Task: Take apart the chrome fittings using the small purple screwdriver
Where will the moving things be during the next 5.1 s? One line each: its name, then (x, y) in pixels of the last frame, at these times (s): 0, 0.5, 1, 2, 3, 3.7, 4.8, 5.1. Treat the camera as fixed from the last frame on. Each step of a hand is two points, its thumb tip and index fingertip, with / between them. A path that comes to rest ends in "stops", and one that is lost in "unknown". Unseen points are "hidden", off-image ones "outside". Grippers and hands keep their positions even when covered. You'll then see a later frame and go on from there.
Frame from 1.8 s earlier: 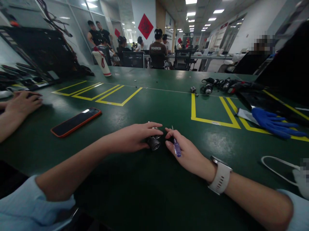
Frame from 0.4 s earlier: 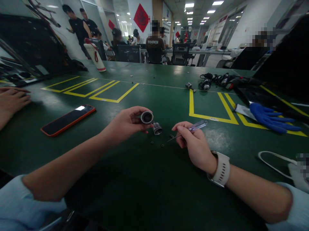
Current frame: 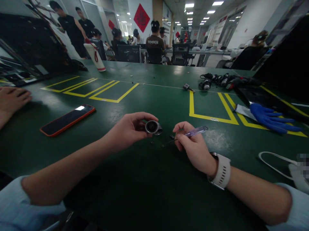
small purple screwdriver: (191, 134) (199, 145) (196, 143) (192, 139) (184, 159) (179, 165) (183, 158) (171, 204)
hollow chrome ring fitting: (151, 126) (154, 135) (153, 132) (151, 126) (155, 133) (154, 134) (153, 130) (154, 129)
left hand: (154, 136)/(159, 122) (150, 138)/(161, 132) (159, 144)/(163, 142) (155, 133)/(157, 121) (159, 136)/(162, 125) (158, 136)/(162, 128) (154, 132)/(158, 123) (155, 132)/(159, 123)
right hand: (177, 136)/(174, 133) (180, 138)/(180, 139) (179, 137)/(179, 138) (179, 142)/(180, 146) (169, 148)/(166, 150) (164, 153)/(161, 154) (169, 161)/(170, 166) (163, 185)/(162, 185)

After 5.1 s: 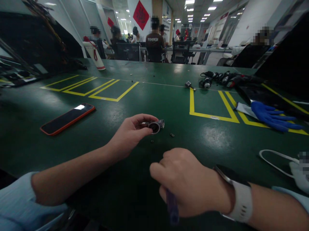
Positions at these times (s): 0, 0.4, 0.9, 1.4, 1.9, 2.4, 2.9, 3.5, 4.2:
small purple screwdriver: (171, 202) (197, 150) (182, 167) (180, 168) (179, 172) (178, 175) (179, 174) (179, 173) (186, 169)
hollow chrome ring fitting: (154, 128) (154, 128) (155, 132) stops
left hand: (155, 131)/(159, 121) (155, 131)/(158, 122) (160, 135)/(162, 126) stops
right hand: (164, 183)/(162, 183) (177, 145)/(177, 147) (169, 152)/(165, 155) (167, 154)/(162, 157) (165, 157)/(161, 158) (165, 158)/(161, 161) (164, 158)/(161, 162) (166, 157)/(163, 161) (171, 155)/(167, 159)

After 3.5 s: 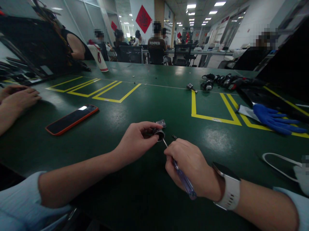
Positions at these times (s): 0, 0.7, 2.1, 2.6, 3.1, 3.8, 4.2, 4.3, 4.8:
small purple screwdriver: (181, 175) (188, 170) (182, 172) (182, 171) (181, 173) (184, 173) (206, 128) (202, 125) (195, 126)
right hand: (169, 158)/(165, 162) (174, 156)/(169, 160) (168, 158)/(164, 160) (168, 157)/(165, 159) (168, 157)/(164, 160) (169, 157)/(165, 159) (189, 131)/(190, 132) (189, 128)/(190, 129) (184, 132)/(185, 133)

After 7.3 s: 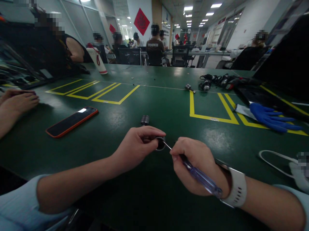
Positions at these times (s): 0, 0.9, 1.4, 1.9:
small purple screwdriver: (194, 171) (185, 155) (185, 141) (186, 140)
hollow chrome ring fitting: (160, 143) (119, 103) (115, 108) (117, 110)
chrome fitting with stem: (145, 121) (138, 124) stops
left hand: (160, 142)/(168, 136) (124, 103)/(124, 98) (118, 110)/(120, 105) unknown
right hand: (176, 156)/(172, 161) (171, 149)/(168, 149) (172, 138)/(169, 138) (173, 138)/(170, 137)

